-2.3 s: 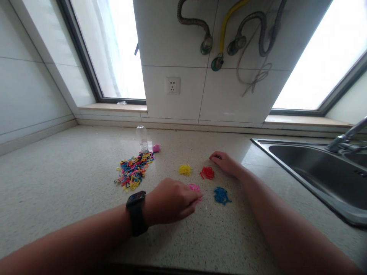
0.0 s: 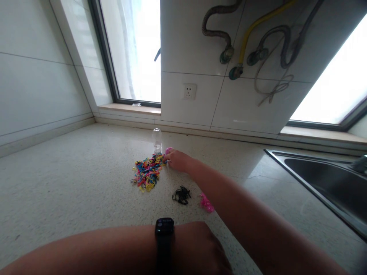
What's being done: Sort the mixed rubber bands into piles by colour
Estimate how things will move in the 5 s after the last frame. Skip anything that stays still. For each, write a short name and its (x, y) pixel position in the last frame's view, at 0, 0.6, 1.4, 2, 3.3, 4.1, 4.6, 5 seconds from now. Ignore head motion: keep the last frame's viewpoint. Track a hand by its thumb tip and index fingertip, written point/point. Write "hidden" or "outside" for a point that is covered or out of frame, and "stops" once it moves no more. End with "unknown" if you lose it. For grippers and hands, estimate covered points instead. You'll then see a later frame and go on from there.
blue rubber band: (166, 160) (177, 163) (231, 165) (230, 175) (231, 183) (241, 203) (240, 202) hidden
right hand: (169, 162)/(164, 163) (180, 164)/(178, 164) (233, 168)/(235, 164) (233, 176)/(233, 172) (233, 185)/(232, 179) (244, 207)/(243, 201) (242, 204)/(241, 199) (227, 176)/(229, 181)

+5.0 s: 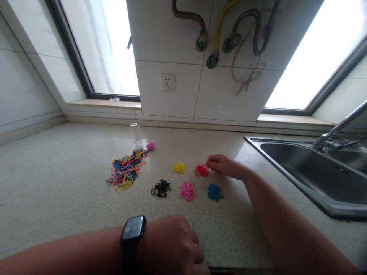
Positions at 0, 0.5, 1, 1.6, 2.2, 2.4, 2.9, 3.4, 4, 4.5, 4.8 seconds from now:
pink rubber band: hidden hidden hidden hidden (145, 152) (146, 148) (146, 148) (179, 158) (192, 161) (190, 160) (191, 166)
left hand: (197, 273)/(194, 270) (175, 177)/(180, 176) (145, 151)/(145, 150) (145, 152)/(144, 149) (145, 152)/(142, 150) (146, 148)/(145, 149) (147, 148)/(145, 150) (179, 158)/(176, 162) (185, 159)/(187, 168) (189, 163)/(187, 170) (192, 171)/(188, 176)

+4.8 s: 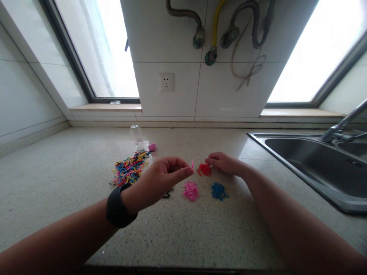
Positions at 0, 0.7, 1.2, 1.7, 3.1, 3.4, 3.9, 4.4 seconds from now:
pink rubber band: (193, 166) (188, 184) (189, 185) hidden hidden hidden hidden hidden
pink rubber band: hidden hidden hidden hidden (155, 154) (155, 154) (171, 154) (198, 154)
left hand: (194, 171)/(190, 176) (185, 186)/(181, 188) (186, 191)/(180, 191) outside/(201, 271) outside outside outside outside/(186, 273)
right hand: (205, 160)/(210, 167) (205, 161)/(210, 168) (204, 161)/(210, 167) (205, 161)/(210, 167) (158, 155)/(161, 154) (153, 155)/(158, 154) (171, 155)/(172, 156) (199, 154)/(198, 160)

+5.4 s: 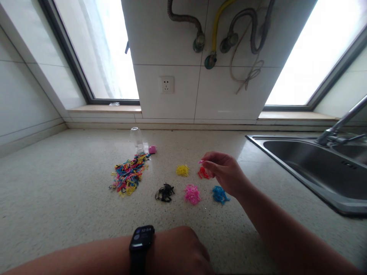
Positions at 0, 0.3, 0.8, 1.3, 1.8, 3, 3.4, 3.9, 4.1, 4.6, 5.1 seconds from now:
pink rubber band: (201, 162) (198, 163) (201, 160) (191, 175) (193, 187) hidden hidden hidden hidden hidden hidden
yellow rubber band: hidden hidden hidden hidden hidden hidden hidden (143, 154) (145, 154) (145, 152) (179, 153)
left hand: outside outside outside outside outside (142, 152)/(137, 155) (141, 157)/(138, 155) (143, 156)/(139, 155) (144, 154)/(140, 154) (148, 151)/(144, 154) (175, 152)/(174, 159)
right hand: (202, 163)/(202, 162) (200, 165)/(202, 163) (202, 162)/(203, 163) (195, 177)/(195, 178) (195, 185)/(195, 188) (208, 153)/(209, 161) (208, 154)/(209, 162) stops

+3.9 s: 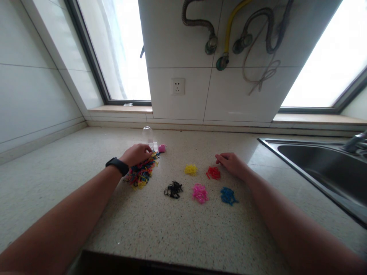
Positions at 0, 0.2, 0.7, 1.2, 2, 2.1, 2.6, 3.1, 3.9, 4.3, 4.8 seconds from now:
yellow rubber band: (153, 153) (154, 153) (155, 150) (188, 152) (195, 157) (196, 157) (183, 170) (184, 170) (184, 169) (184, 169) hidden
left hand: (153, 154)/(149, 153) (154, 152)/(150, 152) (158, 149)/(155, 152) (185, 152)/(183, 158) (194, 157)/(193, 163) (192, 160)/(191, 163) (183, 167)/(180, 168) (183, 170)/(181, 170) (222, 264)/(220, 257) outside outside
right hand: (216, 156)/(217, 164) (216, 156)/(217, 165) (215, 156)/(216, 165) (215, 156)/(216, 165) (214, 157)/(215, 165) (214, 157)/(216, 165) (214, 157)/(216, 165) (214, 157)/(216, 165) (215, 158)/(216, 166) (215, 156)/(215, 163) (168, 164)/(167, 164)

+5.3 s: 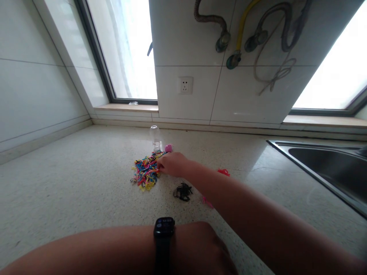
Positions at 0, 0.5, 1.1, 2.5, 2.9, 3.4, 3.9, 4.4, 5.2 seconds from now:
red rubber band: (159, 167) (159, 166) (164, 159) (234, 156) (232, 157) (222, 170) (223, 177) (228, 171) (230, 159)
right hand: (161, 169)/(160, 169) (160, 170)/(160, 170) (168, 164)/(170, 165) (236, 158)/(235, 163) (236, 157)/(234, 163) (227, 170)/(227, 173) (227, 181)/(232, 183) (231, 174)/(230, 175) (236, 163)/(234, 163)

